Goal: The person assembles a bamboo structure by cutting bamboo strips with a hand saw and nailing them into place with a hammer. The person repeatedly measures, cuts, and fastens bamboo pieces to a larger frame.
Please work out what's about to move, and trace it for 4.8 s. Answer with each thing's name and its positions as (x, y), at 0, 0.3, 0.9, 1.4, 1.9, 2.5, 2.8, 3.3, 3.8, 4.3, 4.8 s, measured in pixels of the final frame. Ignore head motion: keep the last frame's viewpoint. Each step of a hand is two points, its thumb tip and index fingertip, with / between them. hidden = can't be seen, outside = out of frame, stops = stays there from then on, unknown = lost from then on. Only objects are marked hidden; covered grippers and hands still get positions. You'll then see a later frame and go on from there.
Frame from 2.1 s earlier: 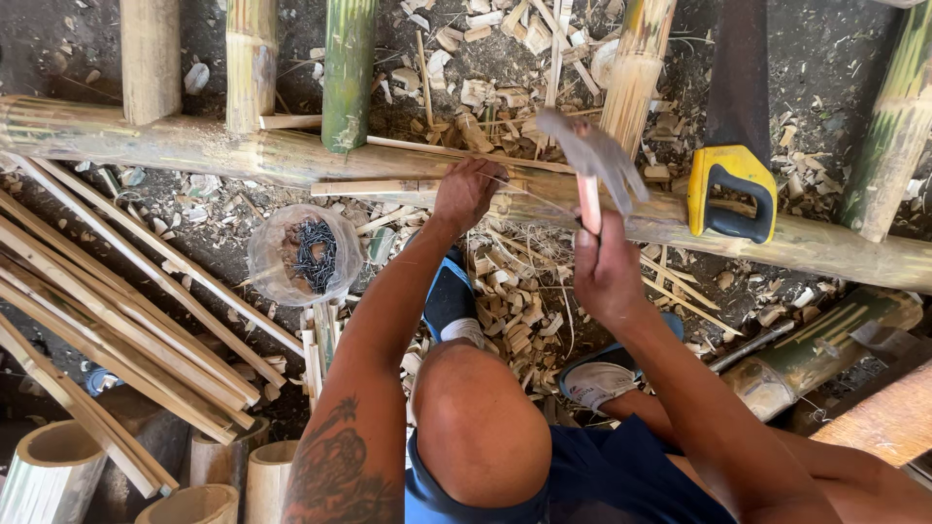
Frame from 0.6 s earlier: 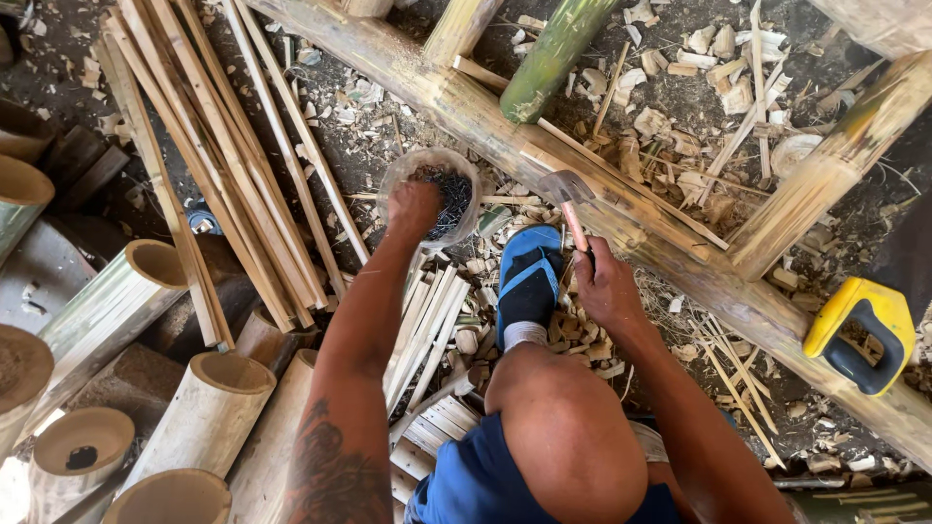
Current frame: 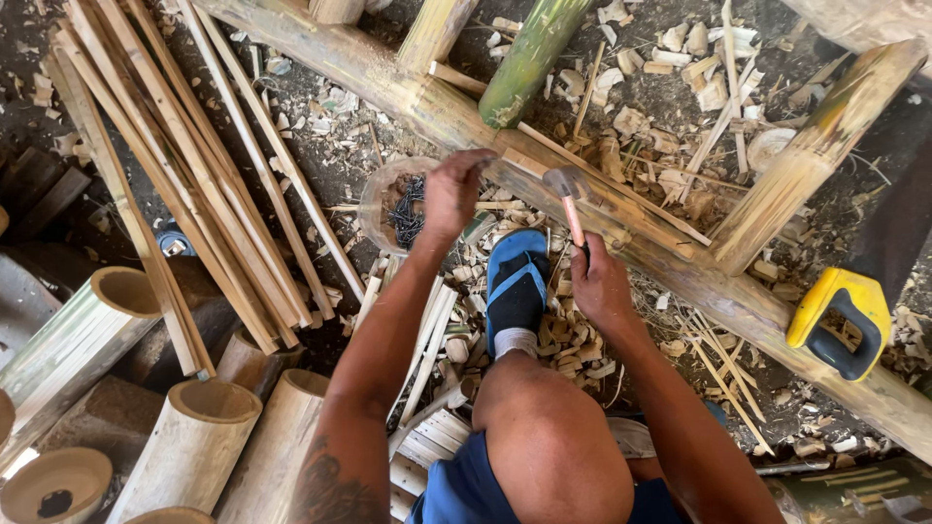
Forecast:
claw hammer: (574, 223) (572, 221) (570, 204) (570, 200) (573, 192) (588, 221) (590, 219) (589, 217) (678, 239) (669, 220) (676, 218)
left hand: (479, 154)/(488, 150) (513, 156)/(517, 150) (516, 161)/(518, 152) (516, 160)/(516, 151) (513, 161)/(516, 154) (429, 207)/(427, 190) (430, 201)/(424, 195) (558, 165)/(567, 156) (603, 196)/(602, 192) stops
right hand: (572, 249)/(577, 240) (574, 250)/(579, 241) (574, 234)/(575, 221) (570, 221)/(573, 208) (576, 232)/(582, 225) (581, 249)/(592, 241) (583, 245)/(595, 238) (583, 241)/(587, 238) (673, 277)/(677, 260) (659, 249)/(656, 239) (669, 247)/(669, 236)

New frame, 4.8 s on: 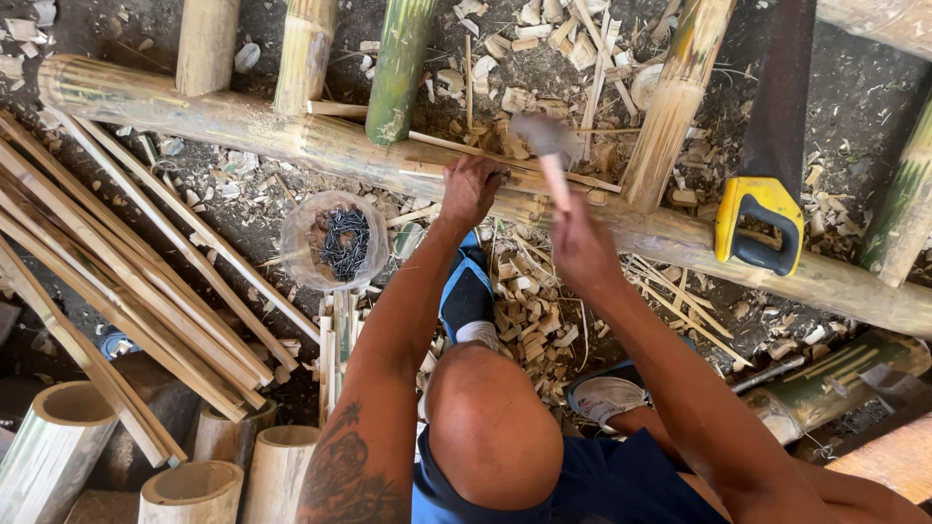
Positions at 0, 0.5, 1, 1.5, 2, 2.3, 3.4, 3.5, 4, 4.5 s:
claw hammer: (556, 180) (577, 174) (593, 228) (575, 218) (648, 205) (725, 163) outside (705, 2) (710, 31) (704, 19)
short tan bamboo strip: (507, 180) (516, 184) (537, 196) (539, 197) (569, 181) (615, 65) (642, 79) (643, 83) (646, 75) (643, 84)
left hand: (502, 180)/(502, 175) (516, 179)/(515, 178) (540, 196)/(537, 193) (542, 194)/(537, 191) (522, 179)/(526, 170) (613, 77)/(606, 62) (639, 108)/(623, 110) (635, 122)/(622, 126) (614, 182)/(605, 172) (613, 184)/(605, 163)
right hand: (559, 210)/(558, 199) (577, 216)/(575, 211) (590, 249)/(601, 233) (576, 249)/(583, 241) (643, 243)/(637, 238) (705, 193)/(701, 190) (700, 28)/(709, 19) (700, 34)/(706, 28) (706, 65)/(713, 53) (701, 53)/(709, 44)

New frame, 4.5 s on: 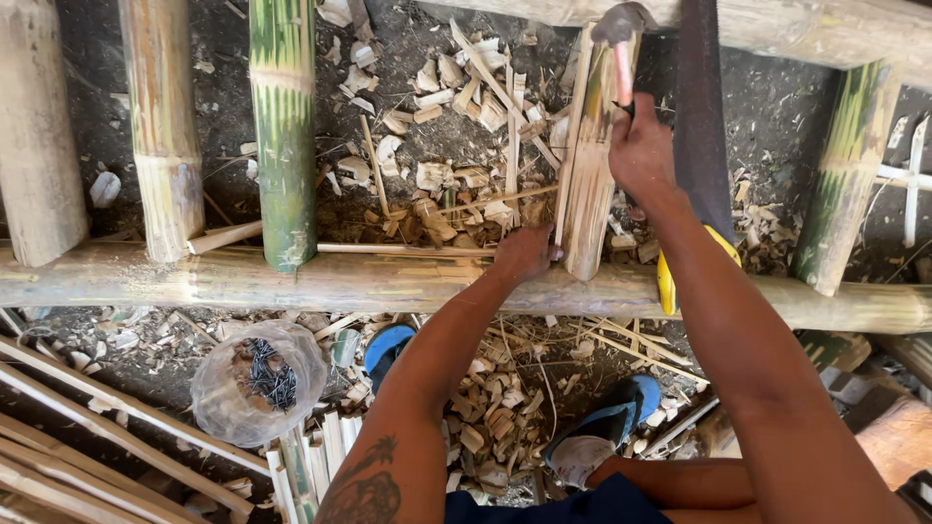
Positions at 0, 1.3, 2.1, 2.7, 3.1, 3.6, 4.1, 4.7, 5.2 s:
claw hammer: (623, 76) (517, 10) (430, 1) (522, 4) (512, 17) (559, 43) (496, 118) (456, 128) (524, 114)
short tan bamboo strip: (572, 138) (577, 112) (586, 104) (593, 98) (590, 103) (578, 125) (565, 149) (562, 125) (572, 123)
left hand: (562, 248)/(549, 222) (639, 149)/(572, 99) (634, 140)/(571, 104) (634, 147)/(571, 104) (634, 146)/(572, 104) (632, 147)/(569, 108) (604, 254)/(555, 198) (598, 252)/(553, 198) (571, 246)/(555, 232)
right hand: (626, 112)/(633, 99) (586, 30)/(527, 0) (549, 29)/(499, 8) (571, 16)/outside (588, 34)/(526, 4) (619, 95)/(612, 67) (552, 109)/(501, 93) (551, 149)/(536, 127) (518, 129)/(487, 104)

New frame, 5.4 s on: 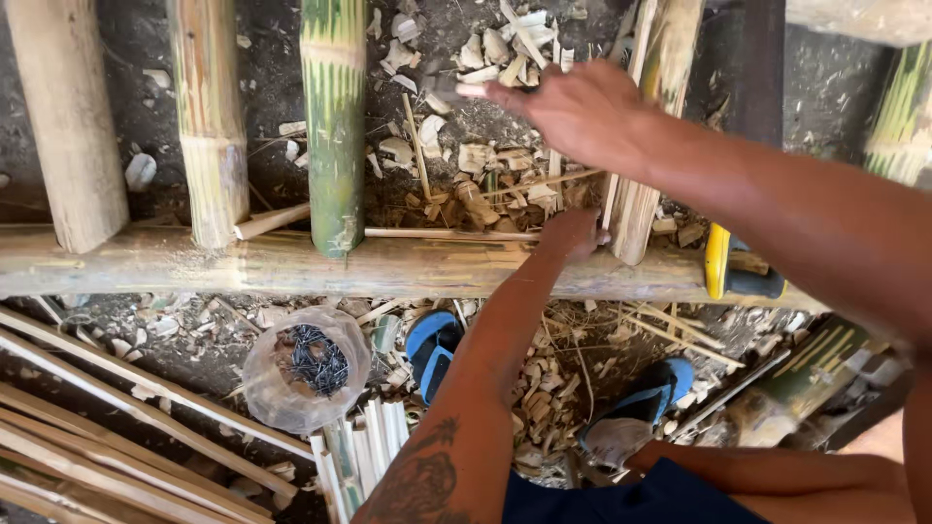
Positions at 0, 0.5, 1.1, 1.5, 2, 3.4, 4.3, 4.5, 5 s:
claw hammer: (495, 93) (591, 118) (516, 103) (573, 112) (578, 118) (567, 189) (535, 257) (538, 312) hidden
short tan bamboo strip: (628, 105) (622, 104) (618, 110) (619, 105) (590, 132) stops
left hand: (610, 234)/(591, 226) (603, 232)/(590, 214) (604, 231)/(586, 213) (604, 229)/(587, 213) (603, 234)/(570, 192) (525, 312)/(531, 298) (437, 328)/(445, 313) (351, 343)/(353, 334) (304, 475)/(286, 469)
right hand: (574, 112)/(525, 87) (634, 141)/(611, 114) (625, 139)/(626, 120) (613, 131)/(584, 95) (648, 133)/(589, 107) (618, 222)/(614, 203) (571, 289)/(571, 269) (568, 338)/(567, 323) (429, 398)/(417, 386)

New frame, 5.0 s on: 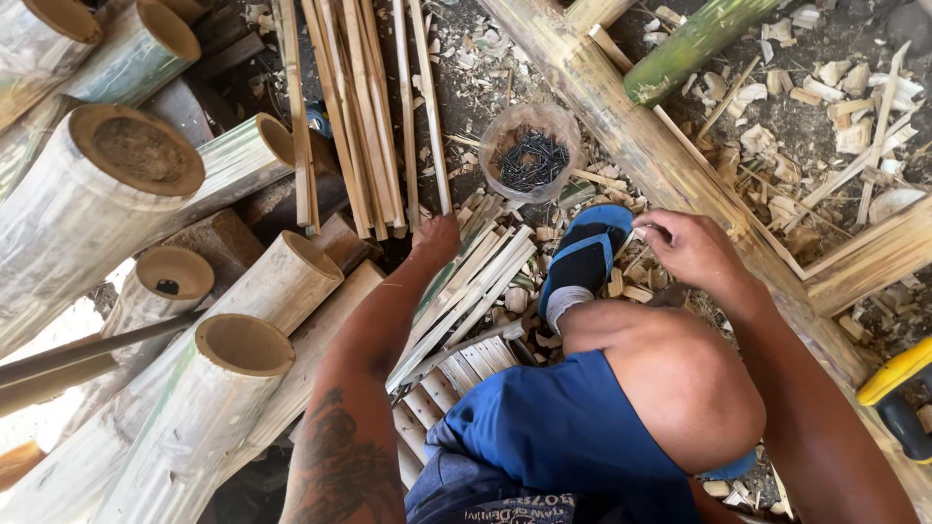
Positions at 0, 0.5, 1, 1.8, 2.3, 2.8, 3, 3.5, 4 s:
long pale bamboo strip: hidden hidden hidden (597, 221) (730, 162) (823, 33) (783, 13) outside outside
left hand: (457, 243)/(451, 231) (465, 257)/(454, 241) (475, 282)/(470, 262) (694, 175)/(691, 135) (779, 135)/(778, 104) (812, 47)/(838, 11) outside outside outside
right hand: (643, 233)/(638, 223) (644, 244)/(643, 235) (637, 252)/(635, 244) (639, 260)/(635, 254) (656, 211)/(650, 209) (792, 83)/(788, 74) (767, 61)/(758, 60) (689, 65)/(690, 60) outside

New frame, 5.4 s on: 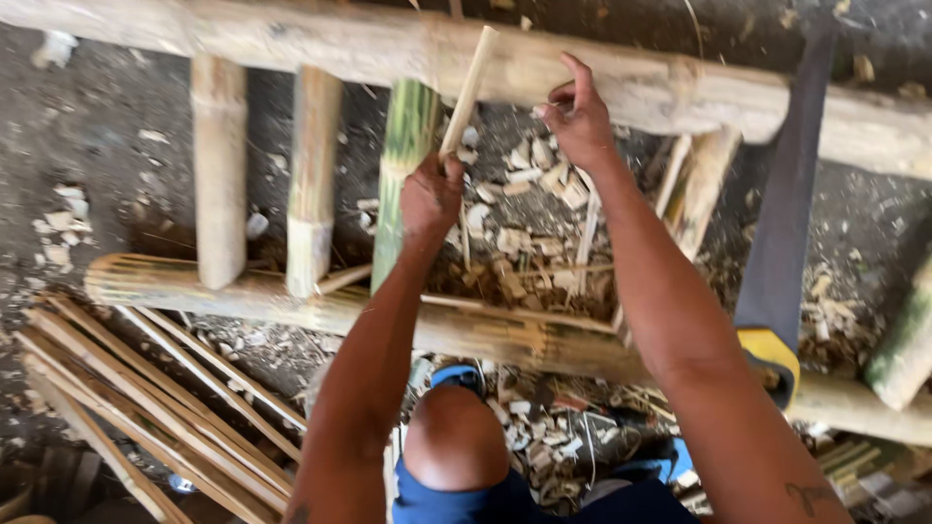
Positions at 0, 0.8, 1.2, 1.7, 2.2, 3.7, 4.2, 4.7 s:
hand saw with yellow handle: (783, 233) (747, 221) (546, 125) (448, 83) (445, 92) (461, 94) (475, 106) (395, 47)
long pale bamboo strip: (444, 160) (484, 238) (401, 182) (351, 85) (348, 85) (344, 67) (341, 64) (335, 64)
left hand: (453, 157)/(447, 165) (488, 255)/(480, 258) (442, 136)/(420, 130) (389, 42)/(370, 39) (383, 52)/(369, 53) (353, 14)/(345, 20) (354, 17)/(348, 22) (350, 11)/(343, 19)
right hand: (550, 117)/(575, 67) (714, 344)/(731, 343) (592, 305)/(608, 281) (481, 163)/(487, 149) (490, 204)/(495, 192) (484, 166)/(490, 139) (536, 193)/(535, 168) (447, 115)/(450, 101)

